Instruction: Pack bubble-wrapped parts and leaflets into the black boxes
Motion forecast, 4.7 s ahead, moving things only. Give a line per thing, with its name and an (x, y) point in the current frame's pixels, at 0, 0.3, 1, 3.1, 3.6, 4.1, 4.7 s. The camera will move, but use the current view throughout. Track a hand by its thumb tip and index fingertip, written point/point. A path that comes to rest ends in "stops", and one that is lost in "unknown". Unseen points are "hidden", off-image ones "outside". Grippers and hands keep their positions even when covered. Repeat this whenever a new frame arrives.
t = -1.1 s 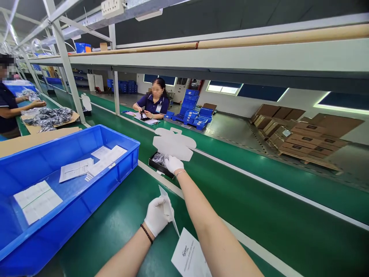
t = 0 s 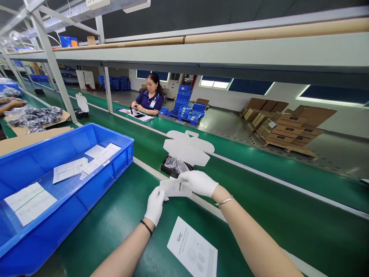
white folded leaflet: (176, 187) (184, 158) outside stops
white folded leaflet: (193, 248) (193, 248) (190, 248) outside outside (183, 193) (187, 198)
left hand: (166, 189)/(166, 188) (167, 190)/(166, 187) (170, 195)/(170, 191) outside (225, 252)/(223, 228) (166, 192)/(170, 186) (170, 195)/(175, 189)
right hand: (187, 180)/(182, 182) (195, 158)/(192, 157) outside/(193, 229) outside/(234, 275) unknown

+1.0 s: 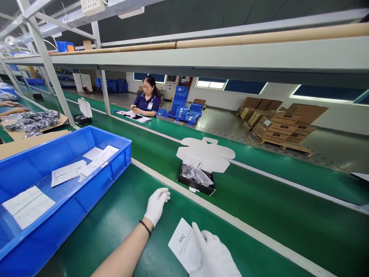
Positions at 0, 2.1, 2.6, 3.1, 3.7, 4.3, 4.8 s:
white folded leaflet: (187, 245) outside outside (180, 191) (183, 196) stops
left hand: (168, 194)/(168, 191) outside (219, 245)/(218, 223) (164, 191)/(168, 186) (167, 194)/(172, 189) stops
right hand: outside/(191, 227) (235, 271)/(229, 267) unknown

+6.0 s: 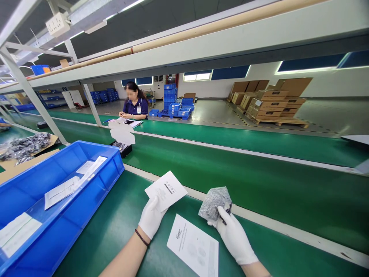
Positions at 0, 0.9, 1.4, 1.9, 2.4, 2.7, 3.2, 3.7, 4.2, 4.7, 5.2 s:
white folded leaflet: (166, 192) (165, 190) (165, 190) (151, 195) (137, 209) (138, 208) (158, 202) (161, 202) (162, 193) (192, 151) (203, 158)
bubble-wrapped part: (215, 204) (213, 205) (211, 206) (201, 204) (147, 152) (149, 155) (158, 157) (166, 161) (176, 166) (183, 173) (183, 173)
left hand: (158, 194)/(163, 187) (158, 195)/(161, 187) (158, 196)/(161, 187) (151, 195)/(150, 198) (142, 193)/(150, 197) (144, 195)/(154, 197) (150, 188)/(154, 189) (151, 189)/(155, 188) (151, 191)/(152, 189) (156, 192)/(154, 184) (158, 194)/(157, 186)
right hand: (211, 214)/(212, 206) (211, 208)/(210, 205) (213, 205)/(208, 200) (208, 200)/(205, 192) (155, 149)/(157, 143) (153, 156)/(159, 152) (156, 162)/(169, 155) (165, 163)/(172, 156) (179, 160)/(180, 154) (200, 153)/(197, 152) (196, 182)/(197, 173)

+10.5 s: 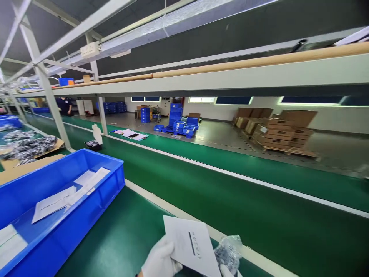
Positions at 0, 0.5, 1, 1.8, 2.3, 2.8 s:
white folded leaflet: (190, 245) (188, 249) (188, 252) (189, 225) (211, 254) (219, 252)
bubble-wrapped part: hidden hidden (226, 255) (224, 243) hidden hidden
left hand: (173, 242)/(181, 234) (174, 242)/(177, 235) (178, 248)/(179, 238) (184, 239)/(183, 233) (199, 257)/(196, 253) (203, 262)/(201, 260)

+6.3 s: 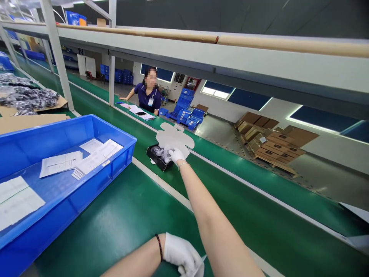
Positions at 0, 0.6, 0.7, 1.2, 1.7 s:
white folded leaflet: (199, 267) outside outside outside outside
bubble-wrapped part: (168, 153) (171, 159) (173, 160) (181, 164) (189, 172)
left hand: outside outside (189, 276)/outside (186, 273)/outside (189, 264)/(197, 272)
right hand: (169, 151)/(169, 149) (170, 160)/(177, 157) (172, 162)/(178, 159) (178, 166)/(186, 165) (180, 175)/(193, 171)

